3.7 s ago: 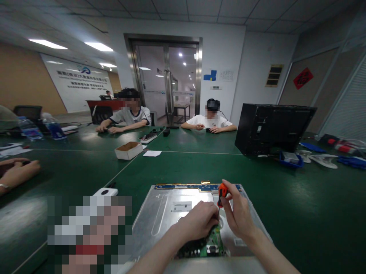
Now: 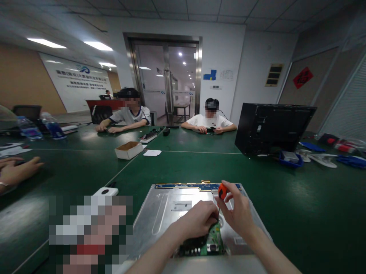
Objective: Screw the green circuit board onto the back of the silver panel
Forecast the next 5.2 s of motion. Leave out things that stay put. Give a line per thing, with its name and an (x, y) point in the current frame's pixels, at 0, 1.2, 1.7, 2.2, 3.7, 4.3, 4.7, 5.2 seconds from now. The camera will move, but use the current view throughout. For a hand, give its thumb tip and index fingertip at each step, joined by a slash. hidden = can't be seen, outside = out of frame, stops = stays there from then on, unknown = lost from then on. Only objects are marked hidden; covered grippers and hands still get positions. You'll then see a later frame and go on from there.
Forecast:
orange and black screwdriver: (222, 196) (223, 197) (223, 196) (223, 196) (233, 190) (248, 215) (244, 219) (242, 220)
left hand: (214, 221)/(221, 221) (214, 221)/(217, 221) (215, 221)/(219, 222) (214, 222)/(219, 224) (183, 209)/(188, 212) (218, 247)/(223, 252) (217, 249)/(223, 252) (216, 253)/(225, 253)
right hand: (220, 197)/(222, 184) (223, 198)/(224, 181) (222, 197)/(223, 182) (221, 198)/(223, 182) (231, 190)/(234, 176) (247, 211)/(250, 194) (244, 217)/(245, 199) (239, 222)/(242, 200)

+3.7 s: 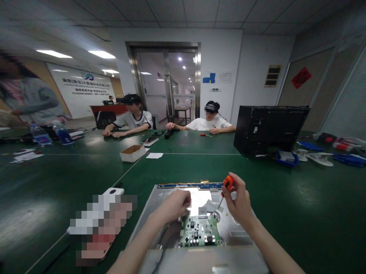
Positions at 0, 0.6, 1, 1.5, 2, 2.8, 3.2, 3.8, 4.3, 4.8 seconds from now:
orange and black screwdriver: (226, 187) (239, 208) (236, 212) (233, 212) (231, 212) (224, 209) (222, 210) (221, 214) stops
left hand: (183, 206)/(188, 208) (215, 239)/(219, 244) (215, 243)/(220, 245) (213, 245)/(221, 245) (213, 244)/(220, 245) (215, 245)/(221, 246) (216, 245)/(221, 246) (214, 244)/(221, 242) stops
right hand: (224, 187)/(228, 175) (239, 205)/(242, 190) (236, 210)/(238, 195) (231, 214)/(234, 195) (229, 212)/(229, 194) (223, 210)/(220, 195) (221, 213)/(218, 196) (220, 218)/(217, 201) (219, 218)/(217, 202) (219, 219)/(213, 200)

